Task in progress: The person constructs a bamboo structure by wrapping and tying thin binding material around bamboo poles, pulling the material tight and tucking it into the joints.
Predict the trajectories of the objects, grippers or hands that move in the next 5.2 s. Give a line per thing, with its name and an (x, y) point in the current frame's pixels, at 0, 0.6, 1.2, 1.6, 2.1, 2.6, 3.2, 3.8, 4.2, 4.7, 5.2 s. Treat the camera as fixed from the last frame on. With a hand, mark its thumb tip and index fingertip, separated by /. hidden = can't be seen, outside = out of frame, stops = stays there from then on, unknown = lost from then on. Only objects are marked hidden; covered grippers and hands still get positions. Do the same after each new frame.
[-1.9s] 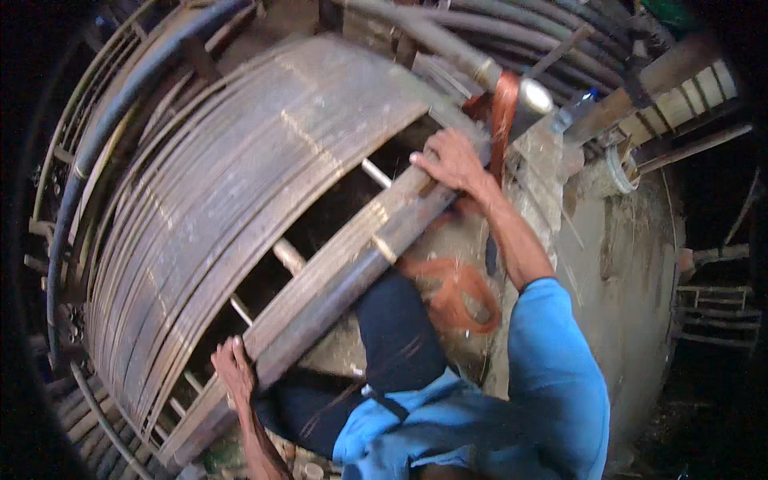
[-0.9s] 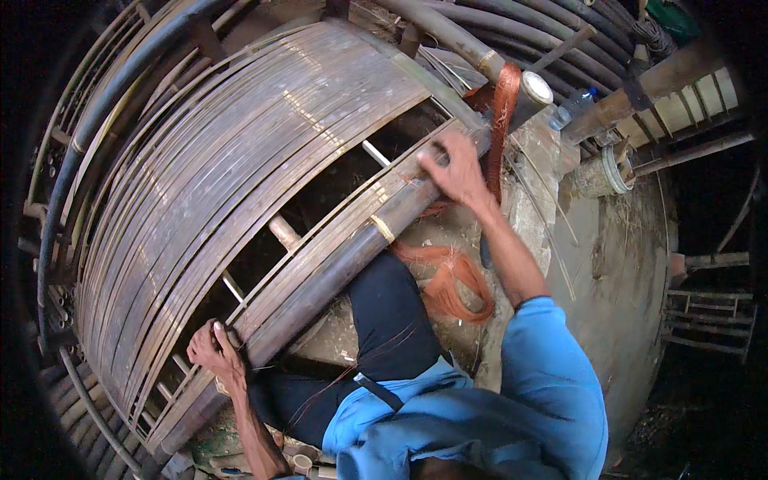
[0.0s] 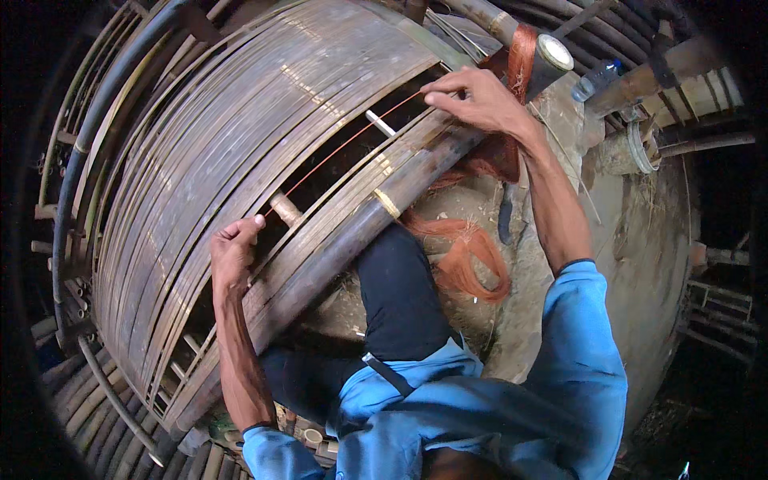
thin orange binding strand: (354, 138) (415, 150) (534, 150) (524, 164) (421, 139) (416, 139) hidden hidden hidden hidden hidden
thin orange binding strand: hidden hidden hidden hidden hidden hidden hidden hidden (260, 327) (216, 285) (285, 258)
left hand: (262, 214)/(265, 225) (381, 129)/(385, 141) (355, 164)/(345, 167) (360, 165)/(359, 176) (357, 169)/(352, 183) (360, 167)/(356, 180) (325, 230)/(309, 229) (261, 317)/(245, 323) (260, 332)/(265, 336) (193, 339)/(194, 340) (250, 261)/(254, 263)
right hand: (430, 102)/(423, 91) (401, 130)/(394, 126) (721, 253)/(718, 230) (676, 293)/(673, 296) (421, 145)/(437, 133) (465, 91)/(451, 115) (495, 199)/(502, 209) (356, 238)/(360, 221) (264, 320)/(234, 298) (259, 256)/(254, 245) (263, 248)/(270, 240)

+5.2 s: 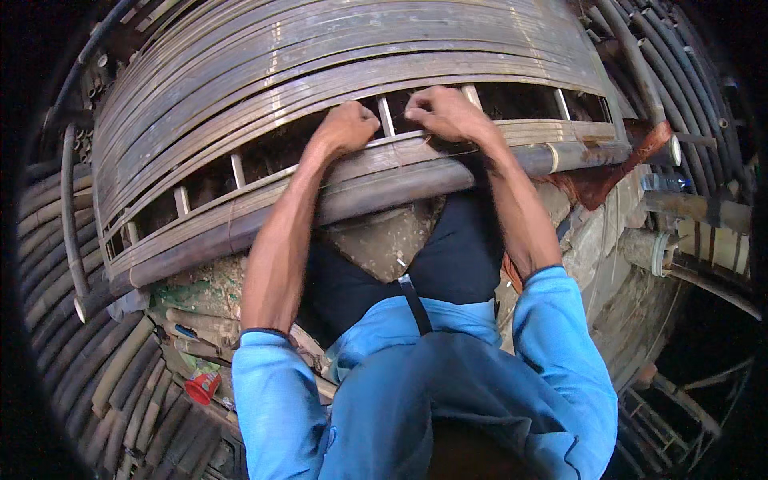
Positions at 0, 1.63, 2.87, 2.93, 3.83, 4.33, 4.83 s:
thin orange binding strand: (414, 142) (398, 156) hidden hidden hidden hidden hidden
thin orange binding strand: (230, 222) (230, 222) (230, 222) (230, 222) (136, 311) (247, 181) (218, 189)
long thin bamboo slat: (490, 121) (476, 122) (377, 141) (373, 141) (381, 140) stops
left hand: (372, 122)/(366, 128) (374, 139)/(362, 145) (215, 194)/(211, 200) (210, 195)/(205, 199) (78, 371)/(73, 350) (243, 167)/(244, 162) (220, 187)/(211, 134)
right hand: (409, 118)/(411, 117) (408, 179)/(409, 188) (262, 172)/(287, 163) (262, 176)/(290, 169) (263, 162)/(268, 143) (256, 165)/(268, 165) (238, 168)/(237, 174)

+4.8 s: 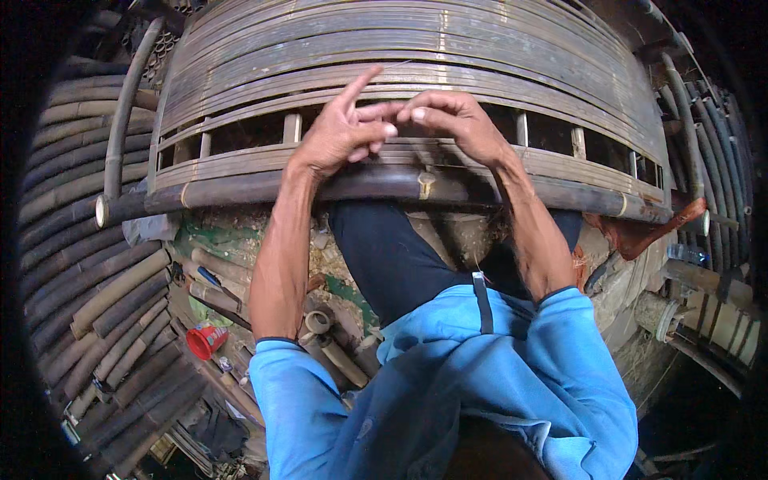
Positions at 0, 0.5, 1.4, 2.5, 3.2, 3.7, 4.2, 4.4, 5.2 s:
thin orange binding strand: (396, 124) (303, 184) (364, 184) (298, 224) hidden hidden hidden hidden hidden
thin orange binding strand: hidden hidden hidden hidden hidden (204, 177) (141, 245) (198, 176) (213, 157)
long thin bamboo slat: (523, 148) (523, 148) (523, 148) (523, 148) (395, 142) (367, 141) stops
left hand: (387, 124)/(381, 75) (171, 304)/(178, 310) (348, 222)/(353, 221) (247, 274)/(272, 279) (194, 147)/(196, 156) (194, 189)/(184, 202) (94, 326)/(90, 313) (134, 193)/(134, 183) (181, 167)/(189, 162)
right hand: (416, 116)/(405, 122) (421, 99)/(424, 98) (395, 135)/(398, 128) (317, 216)/(323, 191) (239, 149)/(271, 153) (229, 154)/(262, 160) (231, 145)/(245, 131) (228, 146)/(237, 134) (224, 136)/(225, 145)

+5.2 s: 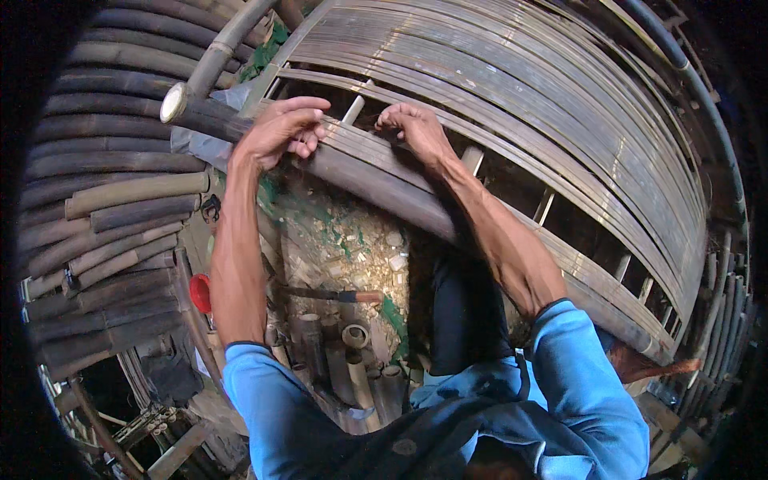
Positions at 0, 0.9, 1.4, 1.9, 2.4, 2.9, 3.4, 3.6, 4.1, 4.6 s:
thin orange binding strand: (354, 126) (245, 161) (375, 128) (333, 97) (354, 122) (289, 180) (327, 131) (325, 132) (291, 149) hidden
left hand: (317, 116)/(321, 113) (138, 247)/(127, 245) (341, 106)/(309, 107) (335, 93)/(350, 73) (339, 135)/(337, 119) (192, 343)/(196, 350) (241, 290)/(225, 286) (303, 177)/(307, 176) (234, 141)/(232, 165) (441, 380)/(450, 368)
right hand: (386, 115)/(379, 125) (469, 137)/(457, 138) (503, 142)/(492, 117) (421, 123)/(415, 103) (388, 112)/(384, 100) (392, 133)/(399, 118) (396, 139)/(419, 159) (398, 141)/(415, 159) (397, 142)/(407, 150) (551, 187)/(548, 170)

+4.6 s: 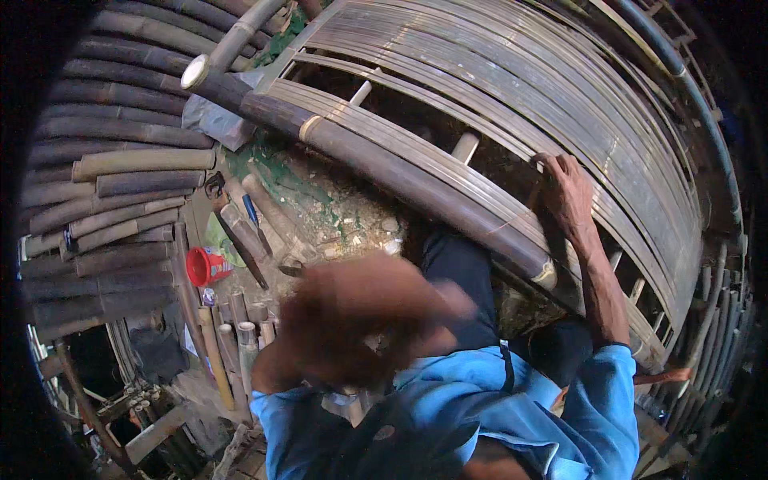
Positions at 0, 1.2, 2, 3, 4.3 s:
long thin bamboo slat: (536, 167) (578, 218) (603, 266) (535, 203) (534, 206)
left hand: (424, 322)/(433, 303) (536, 203)/(541, 178) (519, 200)/(517, 183) (314, 103)/(291, 85) (328, 148)/(325, 152)
right hand: (544, 177)/(540, 160) (619, 243)/(625, 242) (652, 306)/(652, 311) (433, 135)/(438, 132) (422, 121)/(432, 135)

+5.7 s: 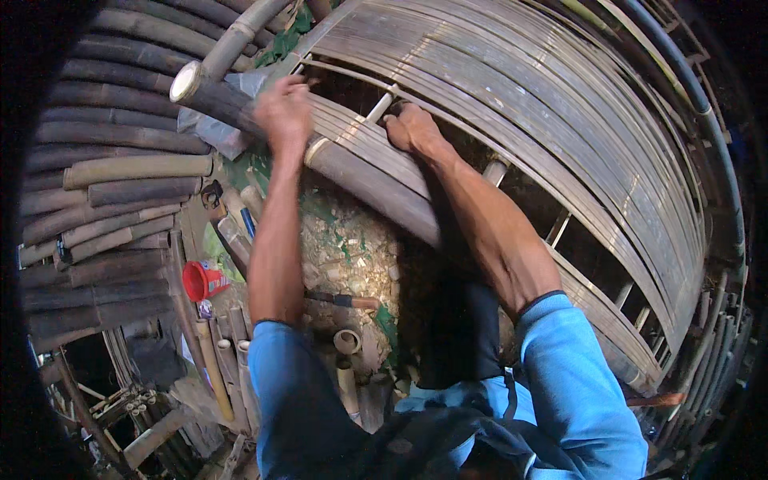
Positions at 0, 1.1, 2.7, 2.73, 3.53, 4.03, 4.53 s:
thin orange binding strand: (346, 124) (333, 140) (291, 169) (295, 163) (435, 140) (567, 177) (262, 185)
left hand: (287, 94)/(284, 86) (142, 17)/(159, 8) (170, 236)/(184, 259) (157, 214)/(176, 234) (375, 80)/(375, 93) (434, 147)/(443, 104) (116, 277)/(126, 276)
right hand: (382, 118)/(389, 118) (388, 116)/(395, 117) (418, 117)/(413, 122) (423, 113)/(417, 119) (558, 160)/(559, 133) unknown

